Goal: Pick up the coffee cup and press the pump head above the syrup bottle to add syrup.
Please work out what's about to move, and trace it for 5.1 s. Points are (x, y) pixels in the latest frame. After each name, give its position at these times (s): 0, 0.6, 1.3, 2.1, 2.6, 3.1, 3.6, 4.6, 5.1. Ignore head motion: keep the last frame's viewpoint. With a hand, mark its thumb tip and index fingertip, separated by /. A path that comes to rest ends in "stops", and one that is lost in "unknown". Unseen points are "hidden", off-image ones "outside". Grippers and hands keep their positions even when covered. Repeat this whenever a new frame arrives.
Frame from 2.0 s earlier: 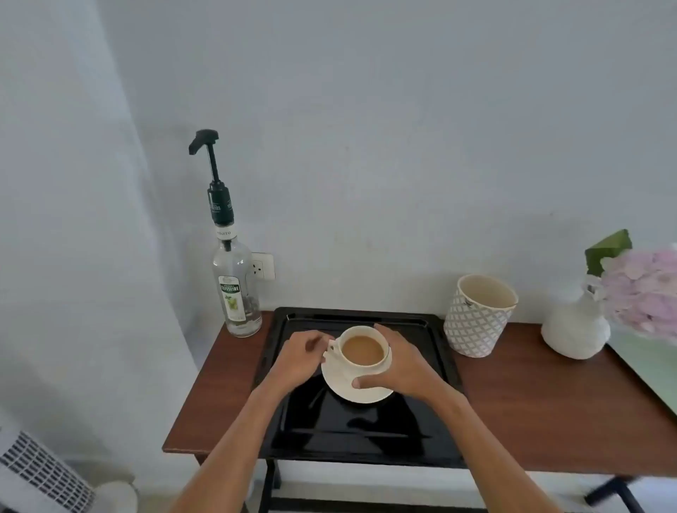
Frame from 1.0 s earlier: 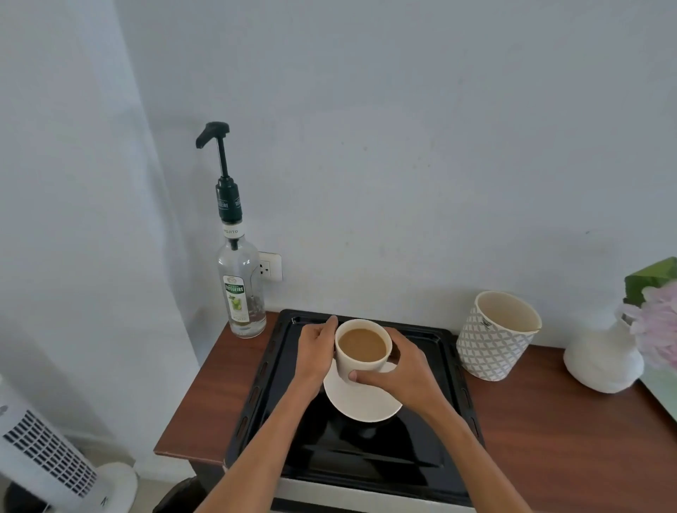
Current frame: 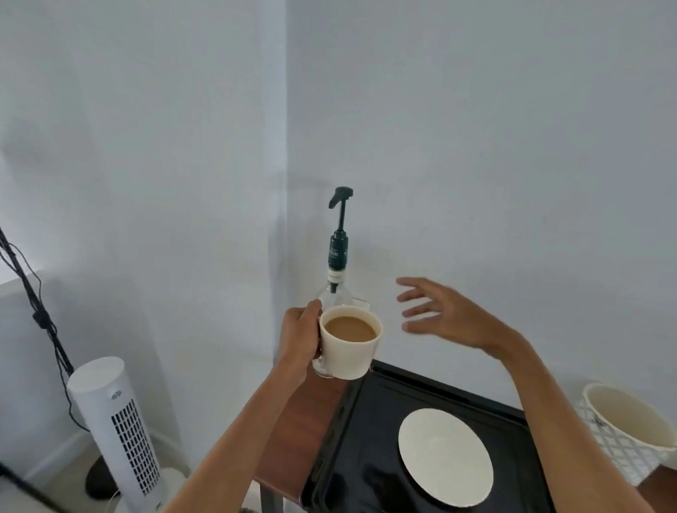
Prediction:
white coffee cup with handle: (349, 342) (328, 276) (326, 249) (328, 250) (326, 247) (324, 252) (326, 253) (328, 246) (329, 245)
dark green syrup pump head: (342, 195) (344, 197) (347, 206) (348, 209) (348, 212) (347, 209) (346, 206) (348, 211) (348, 211)
left hand: (318, 307)/(316, 328) (302, 251)/(291, 261) (304, 223)/(294, 233) (304, 225)/(295, 235) (302, 222)/(292, 231) (301, 226)/(294, 237) (303, 227)/(296, 238) (305, 221)/(296, 231) (306, 219)/(296, 230)
right hand: (399, 327)/(393, 284) (328, 157)/(325, 196) (322, 192)/(332, 223) (327, 198)/(336, 219) (323, 196)/(336, 218) (305, 188)/(333, 225) (305, 180)/(331, 223) (319, 192)/(337, 213) (316, 184)/(338, 215)

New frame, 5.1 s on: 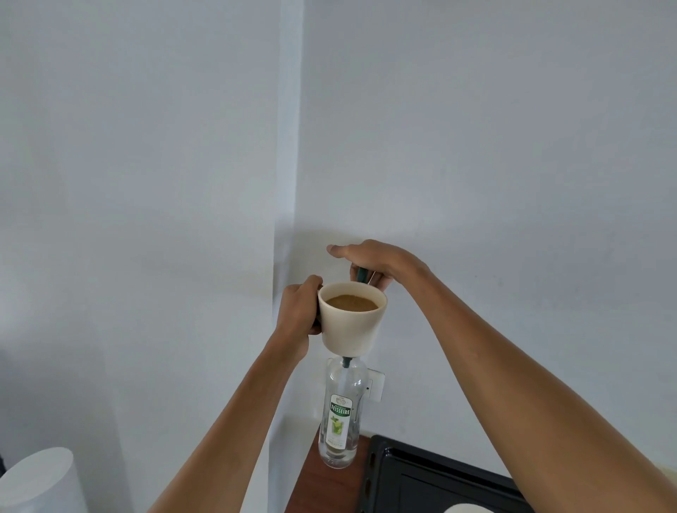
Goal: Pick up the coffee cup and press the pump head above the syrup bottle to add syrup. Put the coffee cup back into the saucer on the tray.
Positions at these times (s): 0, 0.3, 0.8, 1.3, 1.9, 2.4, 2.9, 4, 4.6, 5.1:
white coffee cup with handle: (351, 318) (349, 325) (348, 326) (351, 318) (350, 317) (350, 318) (346, 325) (419, 400) outside outside
dark green syrup pump head: (364, 275) (362, 271) (364, 272) (363, 272) (363, 273) (362, 274) (364, 272) (364, 261) stops
left hand: (320, 287)/(312, 301) (318, 292)/(312, 306) (316, 292)/(309, 307) (319, 287)/(312, 302) (320, 284)/(311, 299) (320, 287)/(313, 301) (315, 294)/(306, 308) (376, 357)/(379, 378) (452, 475)/outside (457, 488)/outside
right hand: (329, 247)/(352, 279) (328, 232)/(348, 285) (336, 232)/(346, 289) (340, 236)/(351, 280) (347, 237)/(353, 278) (347, 238)/(353, 279) (344, 231)/(346, 287) (486, 368)/(440, 380) outside outside

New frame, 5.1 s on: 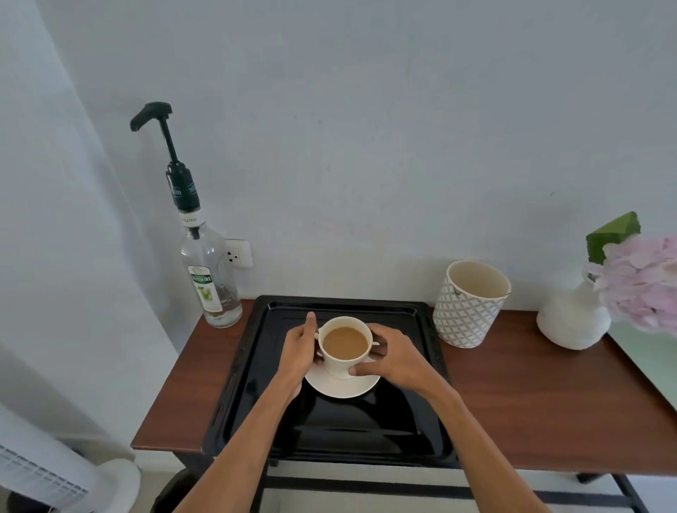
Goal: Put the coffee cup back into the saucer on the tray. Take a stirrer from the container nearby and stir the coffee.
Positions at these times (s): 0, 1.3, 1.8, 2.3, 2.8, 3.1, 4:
wooden stirrer: hidden hidden hidden (480, 285) (458, 236) (394, 289) (358, 310)
right hand: (347, 377)/(350, 334) (515, 297)/(506, 291) (506, 276)/(500, 278) (484, 274)/(483, 287) (504, 200)/(487, 212) (430, 242)/(418, 258) (359, 278)/(360, 301)

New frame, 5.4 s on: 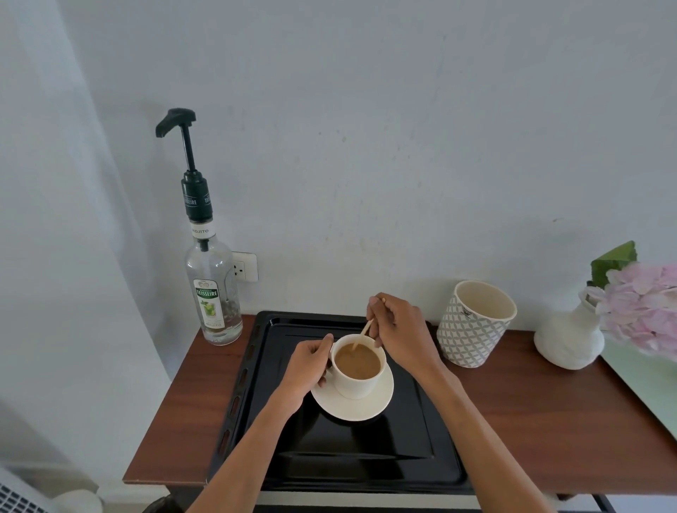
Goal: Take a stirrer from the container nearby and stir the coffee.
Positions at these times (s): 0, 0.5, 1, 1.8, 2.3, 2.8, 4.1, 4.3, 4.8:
wooden stirrer: (364, 332) (370, 328) (376, 332) (364, 337) (366, 336) (370, 336) (387, 345) (360, 341) (362, 337)
right hand: (375, 297)/(373, 322) (380, 298)/(376, 321) (388, 298)/(384, 322) (381, 305)/(373, 327) (381, 306)/(373, 328) (389, 304)/(379, 325) (397, 301)/(398, 329) (376, 302)/(371, 328) (378, 300)/(370, 325)

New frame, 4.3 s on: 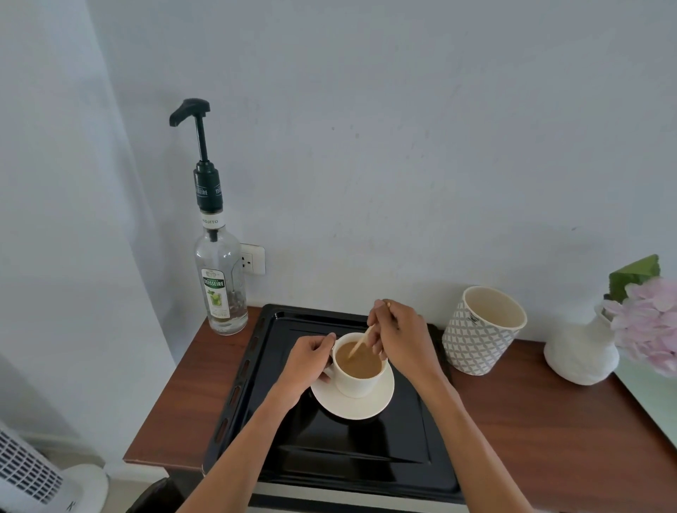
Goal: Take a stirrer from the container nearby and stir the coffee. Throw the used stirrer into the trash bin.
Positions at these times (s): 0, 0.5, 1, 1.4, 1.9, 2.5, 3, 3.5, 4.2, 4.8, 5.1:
wooden stirrer: (362, 341) (365, 336) (375, 329) (389, 338) (392, 331) (394, 321) (265, 347) (180, 376) (190, 489) outside outside
left hand: (331, 334)/(331, 363) (333, 335)/(326, 361) (334, 336)/(325, 361) (323, 335)/(329, 361) (324, 334)/(329, 358) (265, 339)/(265, 344) (65, 373)/(49, 347) (55, 365)/(44, 324) (149, 390)/(116, 348) (155, 392)/(127, 353) (157, 395)/(126, 358)
right hand: (381, 302)/(374, 328) (383, 300)/(373, 325) (390, 298)/(381, 321) (407, 298)/(396, 324) (417, 291)/(401, 316) (446, 316)/(420, 325) (287, 358)/(259, 367) (134, 373)/(106, 383) (158, 468)/(150, 475) (166, 494)/(164, 500) (165, 508)/(172, 507)

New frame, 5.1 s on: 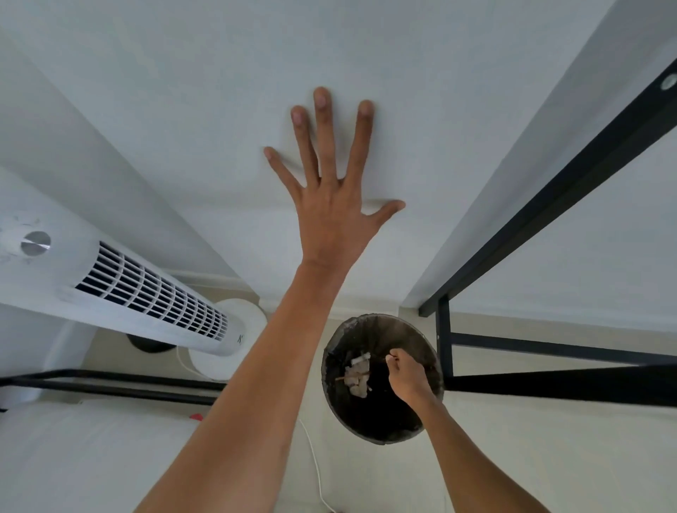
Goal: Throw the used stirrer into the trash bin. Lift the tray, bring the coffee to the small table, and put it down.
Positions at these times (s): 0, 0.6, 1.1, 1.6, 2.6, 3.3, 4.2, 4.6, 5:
left hand: (412, 198)/(352, 108) (370, 224)/(349, 124) (330, 387)/(280, 301) unknown
right hand: (391, 356)/(390, 352) (397, 346)/(411, 332) (405, 361)/(431, 327) unknown

